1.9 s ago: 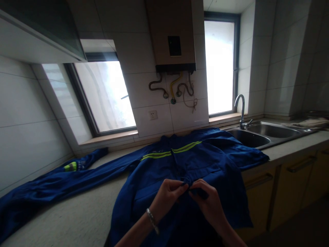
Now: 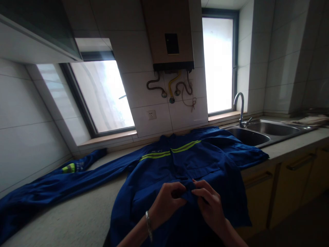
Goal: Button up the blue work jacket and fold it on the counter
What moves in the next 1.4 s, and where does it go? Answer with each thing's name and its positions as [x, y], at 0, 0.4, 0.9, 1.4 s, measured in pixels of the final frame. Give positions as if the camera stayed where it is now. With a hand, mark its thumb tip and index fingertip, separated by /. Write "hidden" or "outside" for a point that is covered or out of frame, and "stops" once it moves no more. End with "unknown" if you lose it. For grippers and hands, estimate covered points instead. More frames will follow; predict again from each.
right hand: [200, 194]/[193, 195] [194, 199]/[191, 193] [188, 189]/[194, 193] [190, 192]/[188, 180]

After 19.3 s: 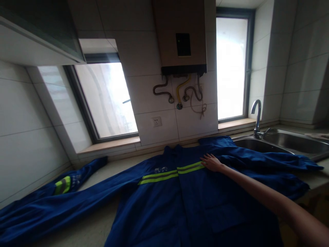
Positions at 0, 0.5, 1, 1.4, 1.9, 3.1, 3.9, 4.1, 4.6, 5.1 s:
blue work jacket with neon stripes: [184, 205] [184, 205] [184, 205] [184, 205] [176, 185] [176, 184] [177, 186] stops
right hand: [202, 163]/[201, 158] [192, 163]/[193, 157] [190, 160]/[191, 155] [190, 157]/[190, 153] [178, 152]/[179, 149] [196, 156]/[194, 154] [193, 154]/[193, 155] [195, 154]/[193, 154] [190, 153]/[196, 156] [193, 154]/[195, 159]

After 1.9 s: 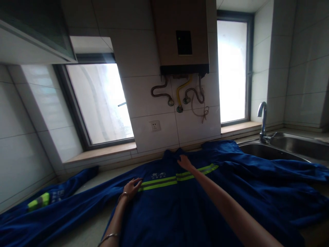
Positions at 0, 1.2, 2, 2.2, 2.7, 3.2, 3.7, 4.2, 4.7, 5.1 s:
blue work jacket with neon stripes: [180, 209] [180, 214] [182, 216] [183, 217] [186, 221] stops
left hand: [141, 182]/[142, 179] [161, 166]/[156, 164] unknown
right hand: [179, 161]/[180, 157] [200, 166]/[198, 164] [198, 164]/[197, 166] [200, 164]/[197, 164] [194, 163]/[201, 167] [197, 164]/[199, 171] [200, 164]/[202, 169] [201, 160]/[201, 163] unknown

